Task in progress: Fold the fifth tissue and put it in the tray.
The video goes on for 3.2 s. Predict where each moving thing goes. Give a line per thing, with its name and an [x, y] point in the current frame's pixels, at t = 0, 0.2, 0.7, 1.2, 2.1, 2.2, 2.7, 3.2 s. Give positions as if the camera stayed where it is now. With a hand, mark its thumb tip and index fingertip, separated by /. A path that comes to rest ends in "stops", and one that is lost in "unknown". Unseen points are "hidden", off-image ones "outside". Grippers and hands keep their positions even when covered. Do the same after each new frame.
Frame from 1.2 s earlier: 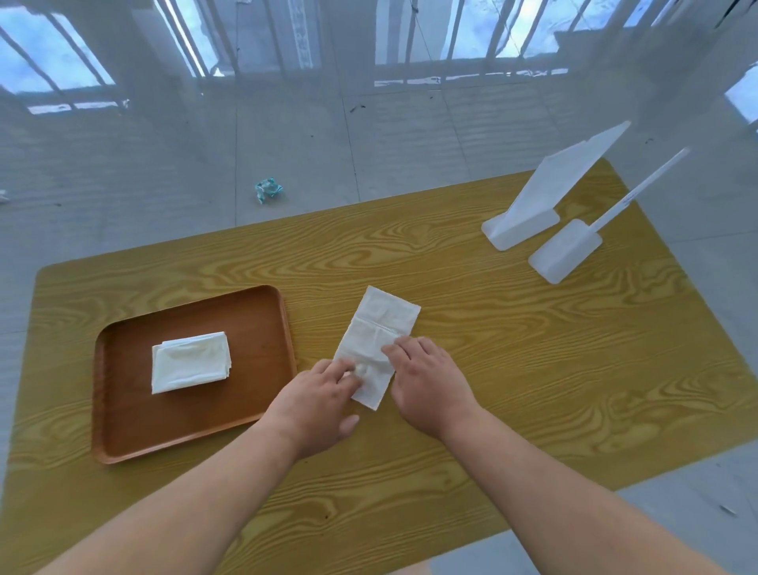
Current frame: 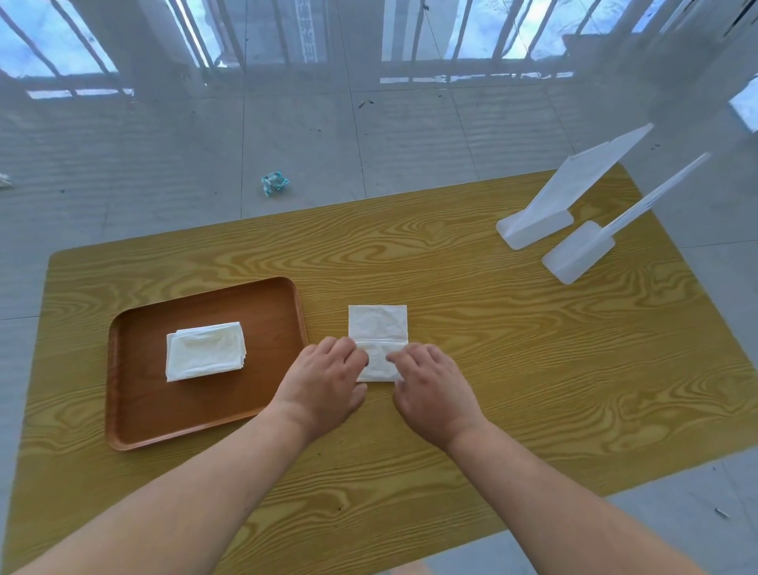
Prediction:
white paper tissue: [378, 343] [378, 342] [377, 342] [376, 321] [369, 342] [341, 333] [207, 348] [191, 354]
left hand: [364, 388]/[359, 363] [364, 382]/[358, 371] [367, 374]/[360, 361] [372, 362]/[370, 323] [375, 362]/[349, 316] [347, 333]/[303, 302] [185, 343]/[185, 349] [205, 404]/[188, 347]
right hand: [401, 382]/[392, 357] [398, 390]/[385, 370] [399, 363]/[399, 364] [390, 374]/[382, 332] [375, 339]/[367, 329] [354, 332]/[349, 315] [232, 339]/[237, 339] [204, 400]/[202, 344]

